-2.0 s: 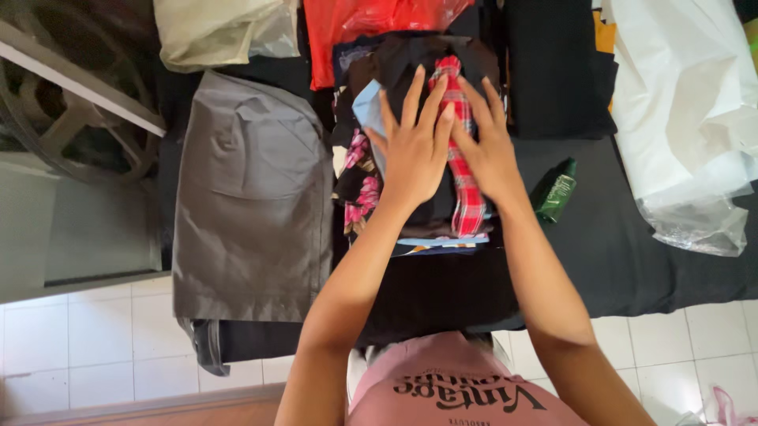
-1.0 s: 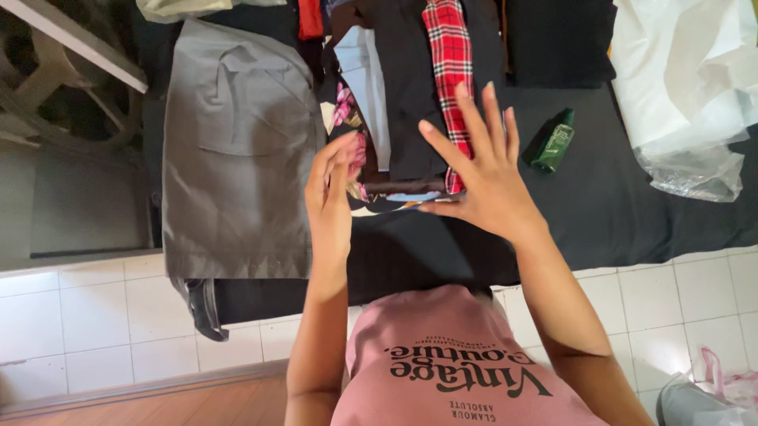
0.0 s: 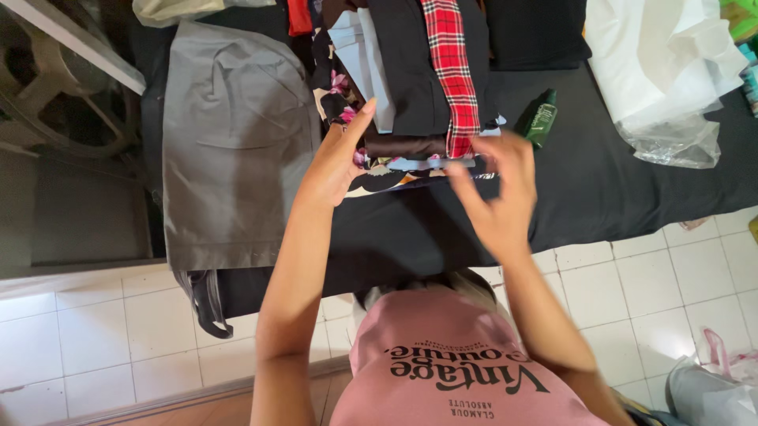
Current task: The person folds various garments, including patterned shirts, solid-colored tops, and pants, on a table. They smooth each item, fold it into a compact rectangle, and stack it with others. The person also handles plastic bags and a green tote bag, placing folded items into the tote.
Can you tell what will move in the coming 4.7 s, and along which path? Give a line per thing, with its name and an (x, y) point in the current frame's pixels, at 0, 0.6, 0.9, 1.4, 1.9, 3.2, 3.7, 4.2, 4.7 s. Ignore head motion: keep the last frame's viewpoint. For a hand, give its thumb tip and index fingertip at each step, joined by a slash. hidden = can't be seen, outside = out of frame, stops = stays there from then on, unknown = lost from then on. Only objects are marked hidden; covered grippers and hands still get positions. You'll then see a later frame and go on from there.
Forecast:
bundle of folded clothes topped by a black garment with red plaid trim: (420, 73) (429, 76) (430, 71) (449, 68) (585, 64) (681, 118) stops
black and cream flower-print shirt: (385, 181) (385, 181) (385, 181) (385, 181) (385, 181) (385, 181) (409, 97) (417, 99) (417, 99)
left hand: (364, 109)/(370, 120) (376, 99)/(355, 97) (387, 82)/(344, 90) (430, 91)/(393, 62) (561, 83)/(505, 47) (448, 85)/(428, 64) (319, 13)/(310, 10) (309, 31)/(283, 16) (358, 94)/(320, 67)
right hand: (457, 169)/(478, 142) (508, 150)/(479, 154) (542, 108)/(487, 126) (500, 94)/(489, 89) (623, 91)/(608, 84) (521, 108)/(522, 78) (470, 61)/outside (476, 35)/outside (453, 87)/(472, 45)

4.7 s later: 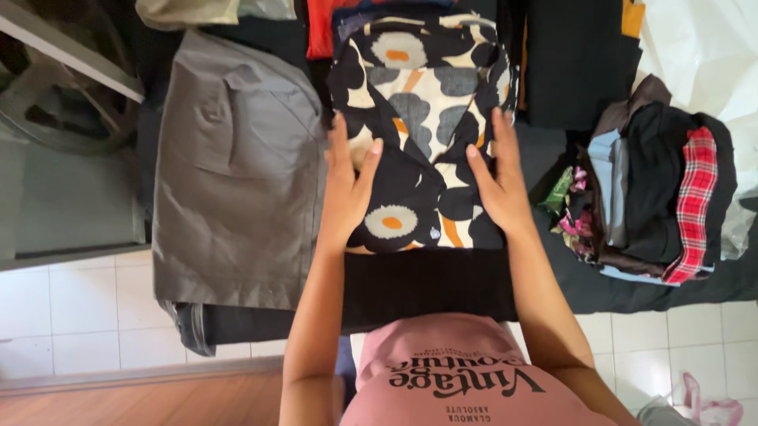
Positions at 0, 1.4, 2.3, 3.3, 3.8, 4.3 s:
narrow folded black garment: (574, 59) (574, 59) (604, 49) (610, 179) (562, 61) (445, 96)
left hand: (377, 145)/(342, 113) (447, 160)/(443, 122) (539, 130)/(536, 105) (492, 199)/(521, 127) (410, 126)/(434, 59) (358, 143)/(390, 88)
right hand: (471, 145)/(495, 107) (452, 168)/(456, 134) (606, 103)/(613, 84) (703, 82)/(699, 72) (693, 8)/outside (541, 143)/(521, 113)

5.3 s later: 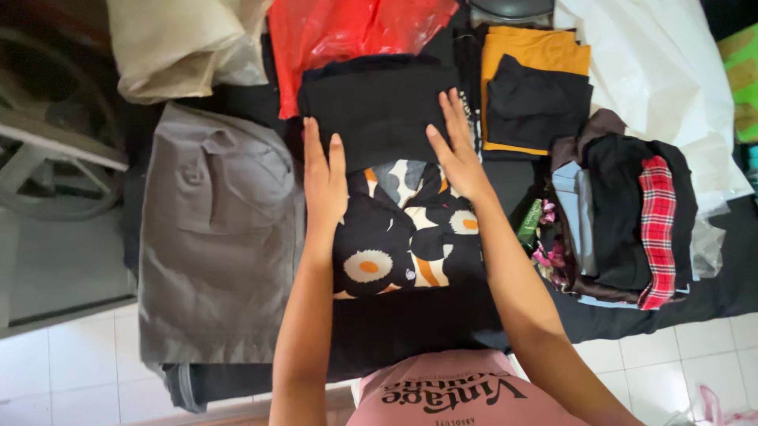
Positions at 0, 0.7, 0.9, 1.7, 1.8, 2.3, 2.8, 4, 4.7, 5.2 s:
folded mustard yellow garment: (533, 53) (533, 53) (533, 53) (539, 148) (514, 176) (393, 136) (334, 198) (334, 198) (377, 207) (383, 201)
small loosely folded black garment: (537, 106) (537, 106) (537, 106) (622, 90) (588, 115) (477, 87) (392, 195) (411, 205) (542, 155) (536, 163)
left hand: (335, 144)/(313, 123) (458, 144)/(447, 111) (458, 148)/(448, 115) (443, 153)/(433, 115) (449, 168)/(432, 109) (339, 177)/(336, 151) (277, 217)/(287, 199) (354, 204)/(355, 170) (314, 213)/(297, 198) (323, 211)/(307, 200)
right hand: (430, 135)/(442, 99) (474, 159)/(493, 108) (483, 145)/(498, 108) (613, 119)/(613, 96) (590, 141)/(589, 121) (525, 156)/(530, 132) (418, 274)/(409, 227) (454, 193)/(461, 185) (546, 167)/(575, 147) (439, 216)/(442, 191)

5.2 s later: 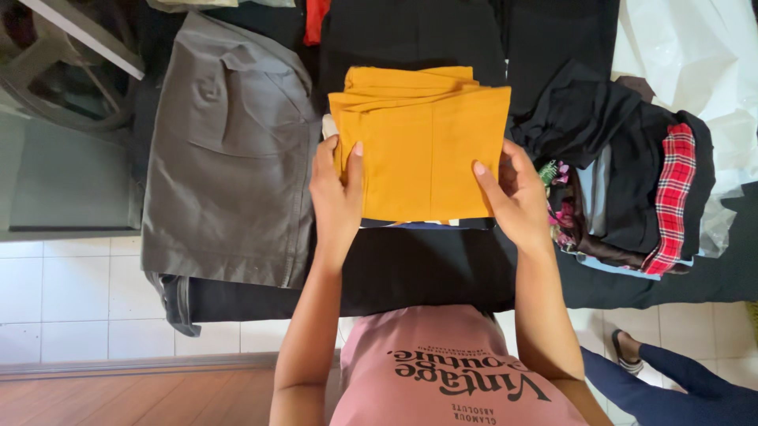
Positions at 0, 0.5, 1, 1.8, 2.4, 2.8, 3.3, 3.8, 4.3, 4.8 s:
narrow folded black garment: (410, 35) (410, 35) (410, 35) (410, 35) (424, 54) (428, 63) stops
folded mustard yellow garment: (419, 148) (421, 167) (431, 179) stops
left hand: (356, 150)/(339, 137) (376, 156)/(363, 143) (462, 158)/(459, 110) (465, 148)/(457, 100) (433, 115)/(421, 89) (417, 100)/(417, 63) (421, 111)/(397, 75) (410, 119)/(384, 87) (454, 110)/(423, 71) (514, 128)/(499, 87)
right hand: (478, 170)/(484, 144) (490, 165)/(486, 165) (493, 96)/(481, 71) (467, 39)/(469, 26) (468, 101)/(462, 83) (472, 95)/(469, 62) (437, 126)/(456, 85) (439, 134)/(448, 89) (529, 115)/(532, 89) (556, 113)/(563, 85)

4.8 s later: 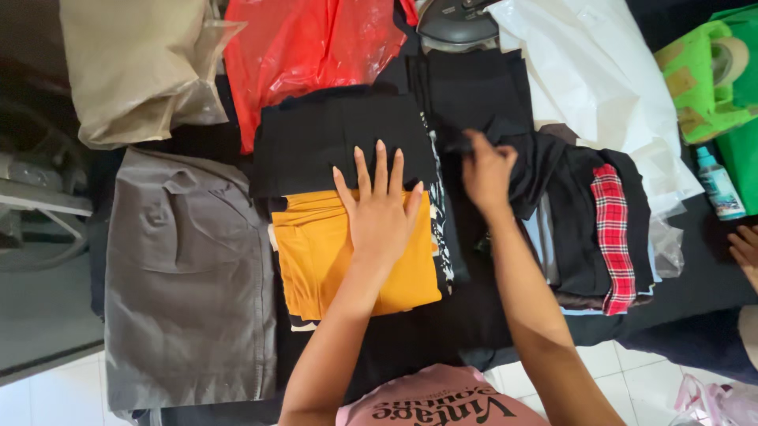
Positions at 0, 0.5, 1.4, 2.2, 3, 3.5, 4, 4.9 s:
folded black pants: (476, 101) (438, 83) (323, 213) (338, 213) (332, 218) (331, 241) stops
left hand: (418, 186)/(397, 152) (314, 184)/(312, 151) (269, 262)/(246, 231) (315, 181)/(296, 149) (295, 264)/(265, 246) (287, 199)/(262, 168) (306, 187)/(292, 159) (418, 216)/(400, 177)
right hand: (470, 157)/(468, 132) (471, 92)/(474, 60) (370, 299)/(324, 262) (343, 196)/(348, 152) (388, 241)/(408, 208) (357, 203)/(378, 154) (355, 194)/(367, 155) (525, 259)/(543, 239)

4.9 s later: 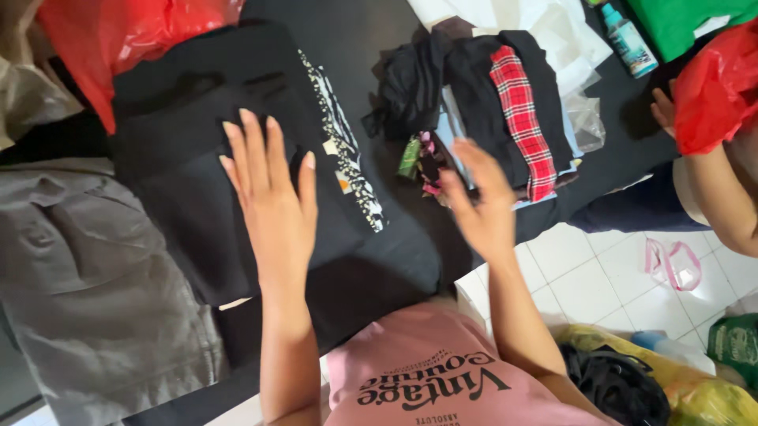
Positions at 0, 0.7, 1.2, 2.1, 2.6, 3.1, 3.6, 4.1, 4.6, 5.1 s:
bundle of folded clothes topped by a black garment with red plaid trim: (500, 121) (472, 116) (470, 121) (470, 142) (429, 153) (424, 155) (428, 151) (432, 142) (440, 137) (441, 147)
left hand: (312, 157)/(279, 118) (438, 195)/(440, 180) (421, 195)/(426, 185) (412, 202)/(407, 170) (413, 200)/(389, 174) (349, 197)/(378, 177) (345, 205)/(380, 172) (361, 200)/(383, 176) (430, 193)/(401, 164) (420, 180)/(398, 166)
right hand: (445, 176)/(458, 149) (517, 142)/(515, 125) (474, 191)/(470, 147) (485, 133)/(495, 124) (403, 227)/(411, 183) (400, 249)/(420, 182) (412, 186)/(416, 155) (400, 195)/(408, 156) (421, 177)/(430, 143) (447, 211)/(458, 176)

